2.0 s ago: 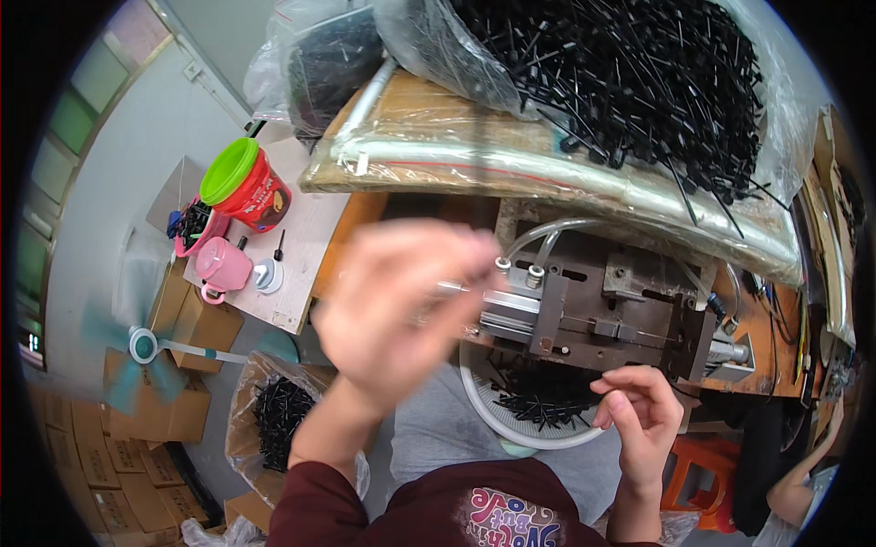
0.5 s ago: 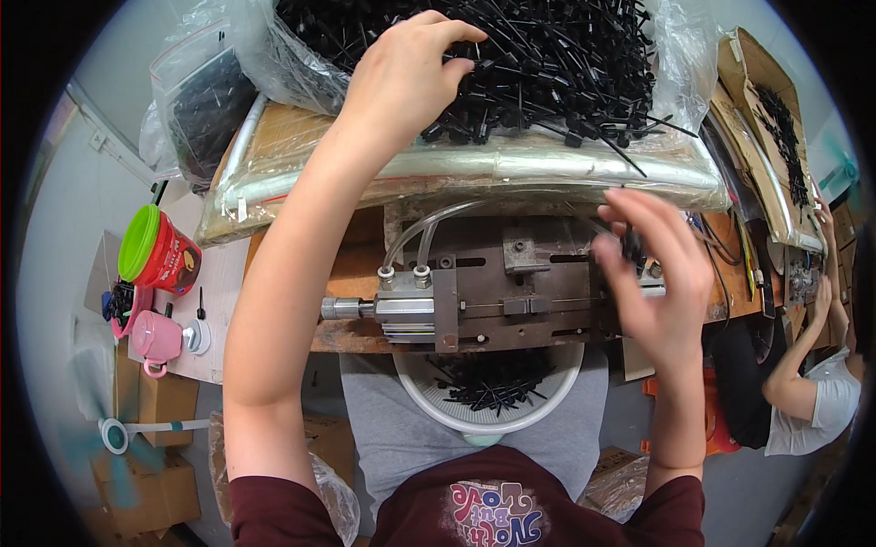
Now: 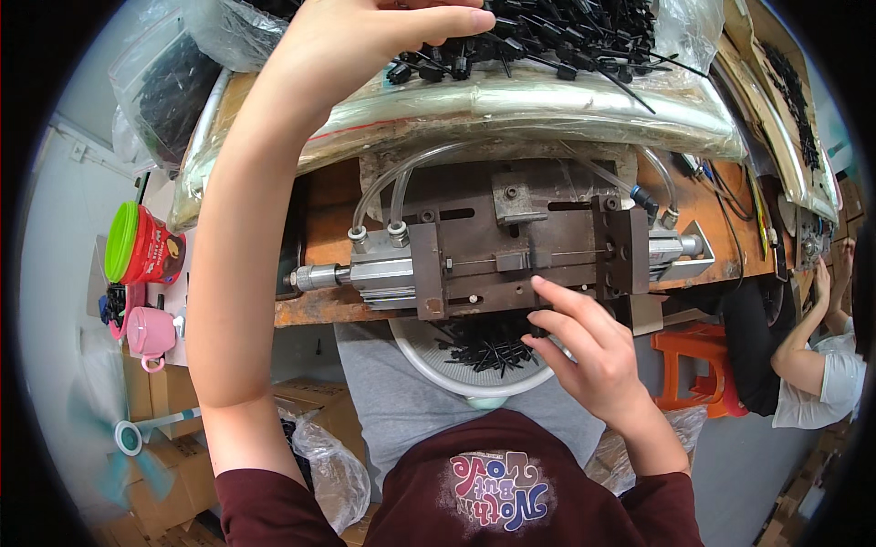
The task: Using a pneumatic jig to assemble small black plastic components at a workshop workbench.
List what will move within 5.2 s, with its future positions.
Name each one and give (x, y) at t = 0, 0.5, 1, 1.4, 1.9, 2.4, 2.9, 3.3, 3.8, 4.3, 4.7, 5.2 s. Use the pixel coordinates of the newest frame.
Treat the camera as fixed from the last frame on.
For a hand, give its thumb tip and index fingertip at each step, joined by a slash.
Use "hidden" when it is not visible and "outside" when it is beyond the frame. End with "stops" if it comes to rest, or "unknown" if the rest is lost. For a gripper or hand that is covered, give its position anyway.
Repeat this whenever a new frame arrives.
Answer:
black plastic stem with cap: (537, 304) (521, 250) hidden hidden hidden hidden hidden hidden hidden hidden hidden hidden
black plastic stem with cap: hidden (475, 120) (514, 253) (522, 243) (528, 269) hidden hidden hidden hidden hidden hidden hidden
black plastic stem with cap: hidden hidden hidden (521, 49) (562, 263) (518, 242) hidden hidden hidden hidden hidden hidden
black plastic stem with cap: hidden hidden hidden hidden hidden (533, 66) (518, 232) (524, 247) hidden hidden hidden hidden
black plastic stem with cap: hidden hidden hidden hidden hidden hidden (554, 66) (530, 67) (566, 243) (521, 242) (523, 268) hidden
black plastic stem with cap: hidden hidden hidden hidden hidden hidden hidden hidden hidden hidden (469, 129) (522, 248)
left hand: (483, 20)/(463, 9) (475, 205)/(493, 152) (509, 350)/(518, 319) (523, 330)/(525, 307) (521, 154)/(516, 120) (529, 70)/(516, 53) (522, 338)/(529, 304) (524, 328)/(528, 304) (516, 290)/(518, 258) (469, 32)/(451, 14) (476, 200)/(480, 143) (524, 333)/(527, 310)
right hand: (533, 338)/(540, 318) (536, 327)/(532, 310) (542, 56)/(535, 21) (520, 74)/(517, 44) (557, 326)/(562, 301) (533, 333)/(533, 313) (567, 79)/(580, 63) (540, 83)/(546, 59) (561, 303)/(578, 276) (526, 329)/(533, 312) (556, 195)/(571, 167) (511, 44)/(528, 25)

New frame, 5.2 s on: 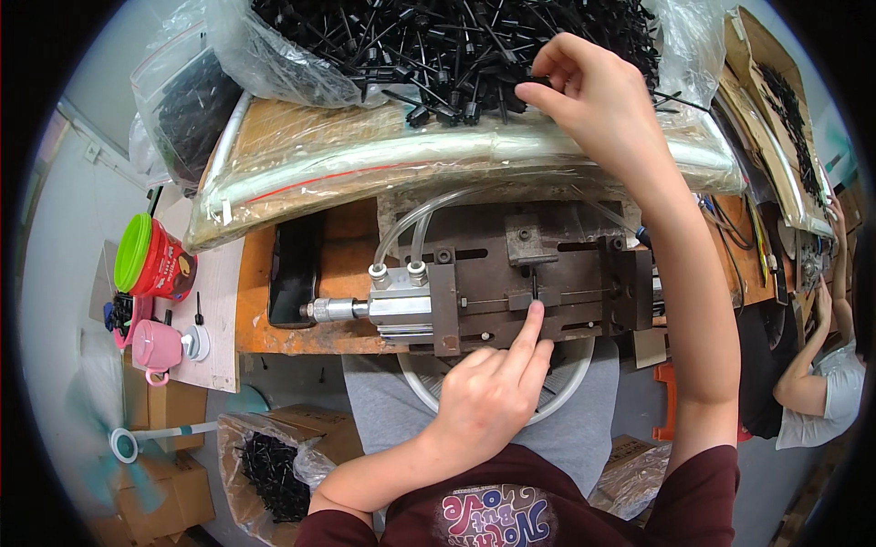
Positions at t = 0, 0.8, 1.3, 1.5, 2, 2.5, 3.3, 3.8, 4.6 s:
black plastic stem with cap: (528, 83) (534, 297) (531, 284) (541, 310) hidden hidden hidden hidden hidden
black plastic stem with cap: hidden hidden hidden (572, 132) (538, 294) (534, 284) (537, 314) hidden hidden
black plastic stem with cap: hidden hidden hidden hidden hidden (632, 196) (571, 320) (533, 285) hidden
black plastic stem with cap: hidden hidden hidden hidden hidden hidden hidden (446, 105) (538, 273)
left hand: (534, 369)/(537, 347) (534, 117)/(540, 100) (538, 96)/(543, 88) (566, 168)/(582, 138) (528, 384)/(539, 357) (524, 369)/(535, 343) (442, 214)/(437, 188) (459, 117)/(443, 90) (535, 372)/(553, 340)
right hand: (529, 90)/(545, 71) (541, 373)/(546, 355) (538, 366)/(546, 351) (601, 276)/(615, 261) (625, 120)/(639, 120) (633, 221)/(639, 175) (572, 373)/(578, 353) (540, 365)/(539, 349) (555, 76)/(572, 54)

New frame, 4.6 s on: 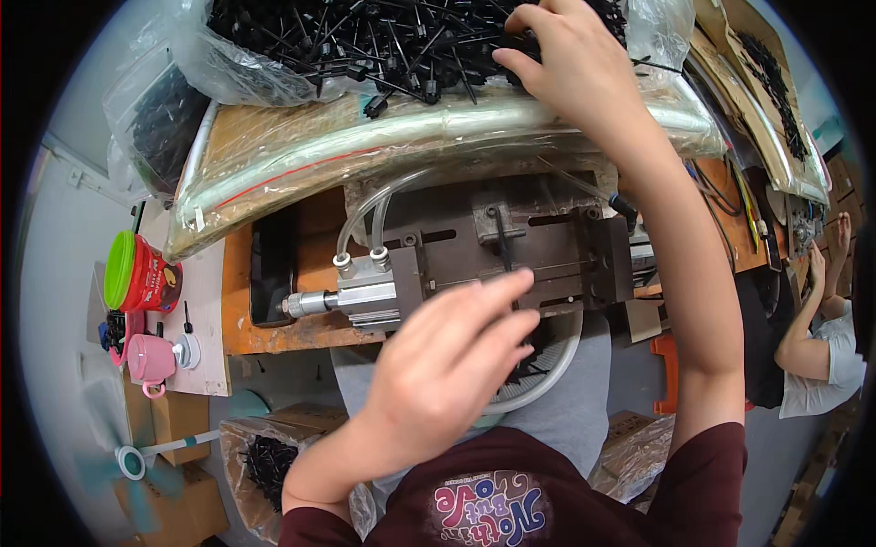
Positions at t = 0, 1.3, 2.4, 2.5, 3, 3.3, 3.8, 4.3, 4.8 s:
black plastic stem with cap: hidden (374, 101) (507, 266) (507, 267) hidden hidden hidden hidden hidden
black plastic stem with cap: hidden hidden (555, 125) (555, 164) (512, 290) (505, 262) hidden hidden hidden
black plastic stem with cap: hidden hidden hidden hidden hidden hidden (463, 177) (507, 264) (507, 263)
black plastic stem with cap: hidden hidden hidden hidden hidden hidden hidden (532, 83) (550, 255)
left hand: (510, 351)/(524, 317) (388, 99)/(372, 83) (511, 345)/(513, 320) (510, 345)/(513, 321) (481, 135)/(485, 115) (520, 78)/(513, 68) (491, 309)/(497, 268) (518, 346)/(516, 322) (508, 345)/(510, 323)
right hand: (511, 49)/(527, 27) (521, 348)/(522, 332) (560, 150)/(563, 119) (560, 219)/(567, 180) (525, 356)/(530, 336) (511, 346)/(515, 330) (554, 183)/(564, 158) (528, 90)/(533, 71) (553, 317)/(553, 278)

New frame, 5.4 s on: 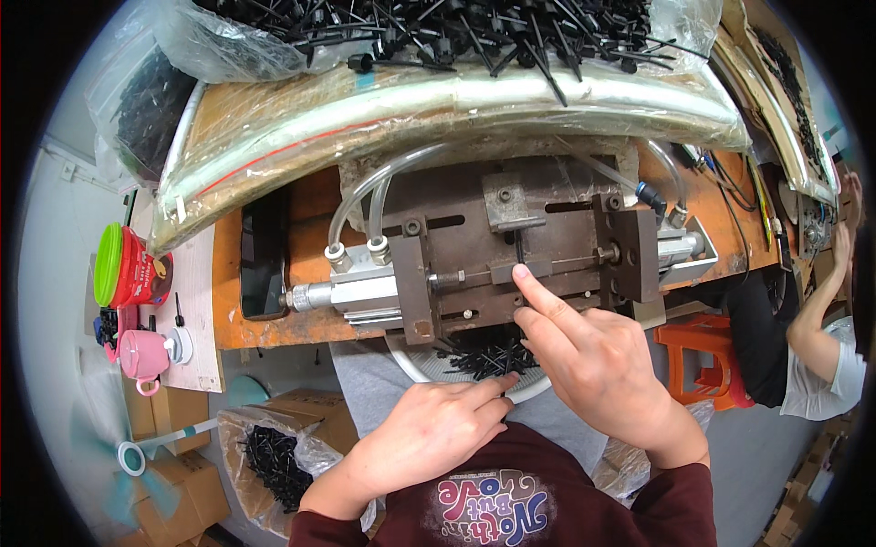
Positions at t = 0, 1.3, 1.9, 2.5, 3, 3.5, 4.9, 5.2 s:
black plastic stem with cap: hidden hidden (584, 4) (554, 339) (560, 360) (519, 260) (520, 253) hidden
black plastic stem with cap: hidden hidden (623, 6) (605, 341) (656, 296) (639, 294) (627, 282) (579, 291)
left hand: (501, 428)/(500, 411) (509, 428)/(516, 415) (511, 426)/(515, 406) (522, 374)/(528, 316) (537, 408)/(545, 369) (521, 345)/(527, 318) (520, 349)/(526, 317) (499, 302)/(500, 260)
right hand: (541, 346)/(534, 321) (530, 29)/(529, 13) (596, 26)/outside (564, 366)/(565, 330) (631, 304)/(622, 286) (625, 318)/(635, 292) (594, 348)/(630, 309) (573, 349)/(582, 325)

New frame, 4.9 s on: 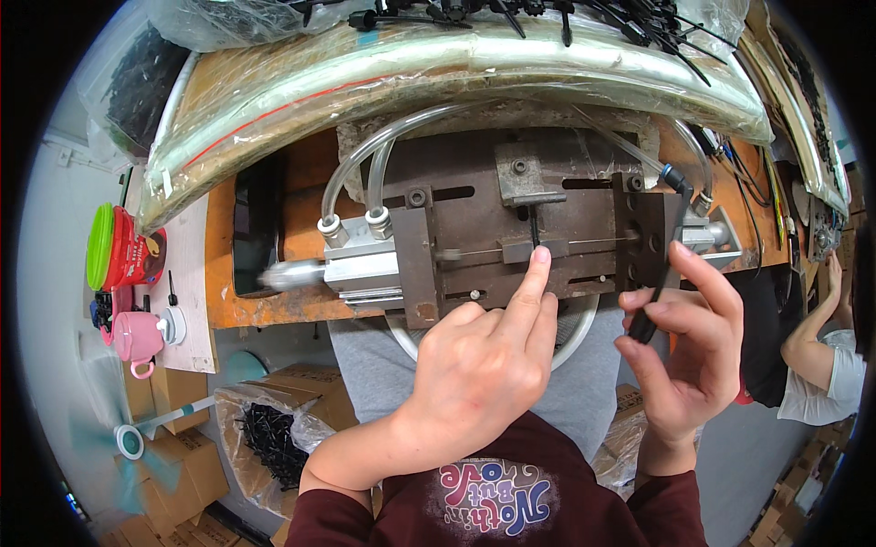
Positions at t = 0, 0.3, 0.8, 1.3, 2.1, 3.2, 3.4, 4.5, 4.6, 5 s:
black plastic stem with cap: (662, 273) (603, 278) (537, 234) (564, 295) hidden hidden hidden hidden hidden hidden
black plastic stem with cap: (385, 21) (385, 21) (374, 36) (429, 104) (537, 231) hidden hidden hidden hidden hidden
black plastic stem with cap: (565, 21) (565, 21) (565, 21) (571, 17) (598, 46) (533, 236) (541, 271) hidden hidden hidden
black plastic stem with cap: hidden hidden hidden hidden hidden outside outside (536, 237) (536, 237) hidden
black plastic stem with cap: hidden hidden hidden hidden hidden hidden hidden (600, 233) (564, 233) (538, 238)
left hand: (530, 334)/(538, 300) (514, 285)/(518, 238) (382, 32)/(373, 20) (386, 216)/(397, 129) (540, 327)/(543, 300) outside outside (560, 343)/(565, 303) (552, 350)/(569, 310) (540, 335)/(544, 310)
right hand: (611, 339)/(654, 301) (587, 337)/(600, 313) (547, 326)/(551, 310) (603, 28)/(596, 7) (604, 87)/(610, 62) (552, 332)/(554, 303) (586, 233)/(597, 195) (590, 222)/(602, 229) (566, 221)/(563, 211) outside

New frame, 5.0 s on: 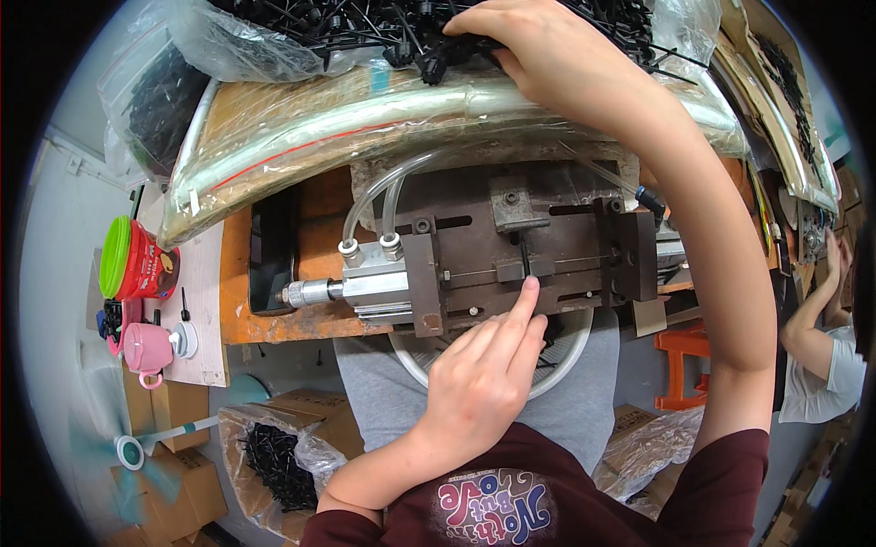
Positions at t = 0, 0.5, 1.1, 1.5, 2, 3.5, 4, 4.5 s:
black plastic stem with cap: (472, 48) (580, 59) (528, 288) (524, 258) hidden hidden hidden hidden
black plastic stem with cap: hidden hidden (463, 61) (458, 118) (518, 267) hidden hidden hidden
black plastic stem with cap: hidden hidden hidden hidden hidden hidden (513, 238) (526, 257)
left hand: (532, 346)/(533, 322) (530, 346)/(527, 320) (444, 78)/(440, 61) (463, 147)/(459, 120) (512, 360)/(524, 328) (483, 23)/(485, 12) (504, 330)/(510, 283) (521, 341)/(524, 313)
right hand: (491, 46)/(463, 32) (600, 89)/(573, 45) (542, 353)/(531, 327) (543, 343)/(532, 316) (566, 79)/(568, 43) (536, 343)/(530, 320) (558, 180)/(562, 147) (511, 119)/(511, 93)

